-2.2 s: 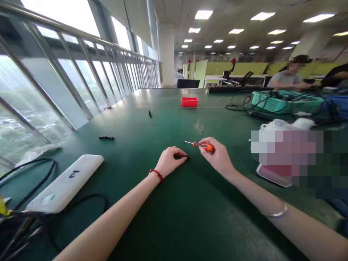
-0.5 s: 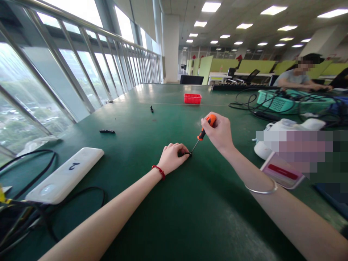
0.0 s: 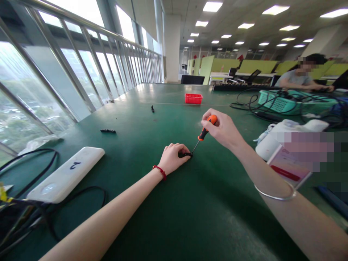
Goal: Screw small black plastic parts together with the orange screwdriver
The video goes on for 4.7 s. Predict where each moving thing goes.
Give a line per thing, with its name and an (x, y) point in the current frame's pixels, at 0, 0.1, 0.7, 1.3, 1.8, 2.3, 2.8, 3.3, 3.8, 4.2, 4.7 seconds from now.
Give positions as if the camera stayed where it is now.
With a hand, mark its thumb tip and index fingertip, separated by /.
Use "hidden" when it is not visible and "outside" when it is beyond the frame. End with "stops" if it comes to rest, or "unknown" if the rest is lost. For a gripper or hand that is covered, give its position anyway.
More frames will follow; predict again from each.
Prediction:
orange and black screwdriver: (205, 131) (206, 133) (205, 134) (204, 134) (204, 133) (204, 135) (202, 132) (205, 139) (207, 136) (206, 135) (201, 133)
right hand: (202, 123)/(204, 125) (202, 120)/(206, 129) (202, 125)/(203, 123) (201, 127)/(201, 125) (200, 125)/(204, 130) (198, 128)/(200, 128) (197, 131)/(200, 127) (197, 132)/(201, 131) (201, 123)/(207, 130) (201, 126)/(204, 128) (197, 135)/(200, 128)

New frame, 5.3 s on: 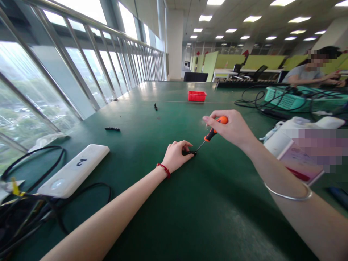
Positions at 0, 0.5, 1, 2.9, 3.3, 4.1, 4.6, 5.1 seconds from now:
orange and black screwdriver: (212, 133) (209, 132) (210, 132) (209, 133) (210, 133) (216, 129) (206, 150) (206, 152)
small black plastic part: (190, 152) (189, 152) (189, 151) (193, 152) (191, 152) (190, 152) (197, 151) (195, 153)
right hand: (204, 121)/(211, 128) (206, 126)/(206, 121) (205, 124)/(208, 121) (203, 125)/(205, 126) (201, 124)/(205, 127) (206, 134)/(204, 137) (199, 155)/(198, 151) (199, 159)/(199, 154)

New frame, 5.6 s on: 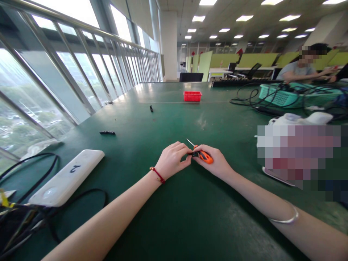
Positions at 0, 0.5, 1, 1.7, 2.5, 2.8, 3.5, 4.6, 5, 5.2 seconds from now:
orange and black screwdriver: (200, 152) (201, 152) (216, 147) (209, 152) (206, 152) (205, 149) (204, 146) (212, 140) (209, 142) (208, 144)
small black plastic part: (191, 154) (192, 154) (185, 154) (186, 155) (186, 156) (186, 155) (187, 151) (186, 154) (160, 142) (136, 143)
left hand: (190, 156)/(192, 154) (191, 156)/(191, 155) (187, 156)/(188, 155) (188, 156)/(189, 156) (188, 155)/(188, 157) (188, 156)/(188, 157) (188, 151)/(189, 149) (186, 158)/(188, 158) (162, 145)/(162, 145) (141, 145)/(139, 146)
right hand: (195, 159)/(194, 154) (196, 158)/(194, 155) (211, 144)/(216, 148) (202, 147)/(209, 152) (197, 150)/(202, 139) (198, 152)/(201, 142) (198, 153)/(196, 148) (209, 145)/(205, 142) (206, 148)/(202, 146) (205, 149)/(201, 147)

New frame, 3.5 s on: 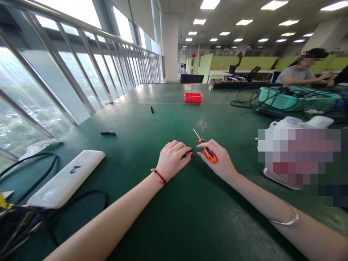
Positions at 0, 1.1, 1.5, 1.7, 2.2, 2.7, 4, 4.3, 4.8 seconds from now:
orange and black screwdriver: (206, 148) (214, 142) (211, 144) (210, 146) (209, 146) (209, 146) (225, 140) (223, 140) (214, 132)
small black plastic part: (188, 153) (187, 156) (161, 143) (137, 144) (130, 147) (131, 148) (195, 156) stops
left hand: (190, 152)/(190, 151) (187, 160)/(189, 160) (163, 146)/(164, 147) (142, 146)/(140, 147) (129, 147)/(126, 147) (131, 147)/(129, 148) (196, 159)/(198, 158) stops
right hand: (199, 154)/(198, 150) (211, 147)/(207, 144) (208, 150)/(204, 148) (207, 151)/(203, 149) (207, 151)/(203, 149) (207, 152)/(202, 150) (224, 133)/(229, 138) (223, 133)/(227, 138) (210, 117)/(215, 129)

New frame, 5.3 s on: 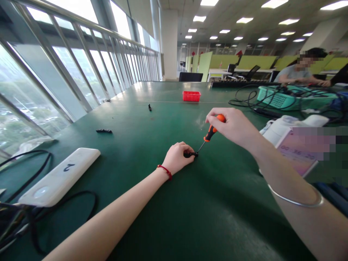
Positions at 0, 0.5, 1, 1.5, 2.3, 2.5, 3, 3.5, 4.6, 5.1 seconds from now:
right hand: (209, 119)/(211, 124) (208, 126)/(209, 120) (205, 121)/(209, 126) (204, 124)/(207, 124) (205, 121)/(208, 127) (205, 124)/(207, 123) (204, 122)/(208, 128) (205, 124)/(207, 124) (204, 122)/(206, 128) (202, 127)/(203, 127)

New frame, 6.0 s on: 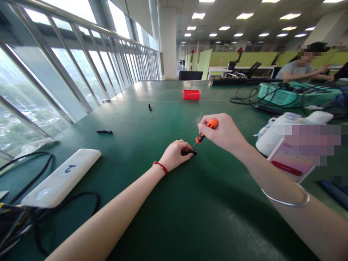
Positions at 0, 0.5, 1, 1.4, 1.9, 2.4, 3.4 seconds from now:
orange and black screwdriver: (203, 134) (203, 135) (200, 132) (199, 134) (198, 134) (200, 143) (198, 146)
right hand: (199, 127)/(203, 134) (198, 129)/(202, 130) (195, 126)/(200, 122) (192, 132)/(196, 122) (193, 131)/(195, 133) (197, 151)/(195, 144) (196, 152)/(195, 150)

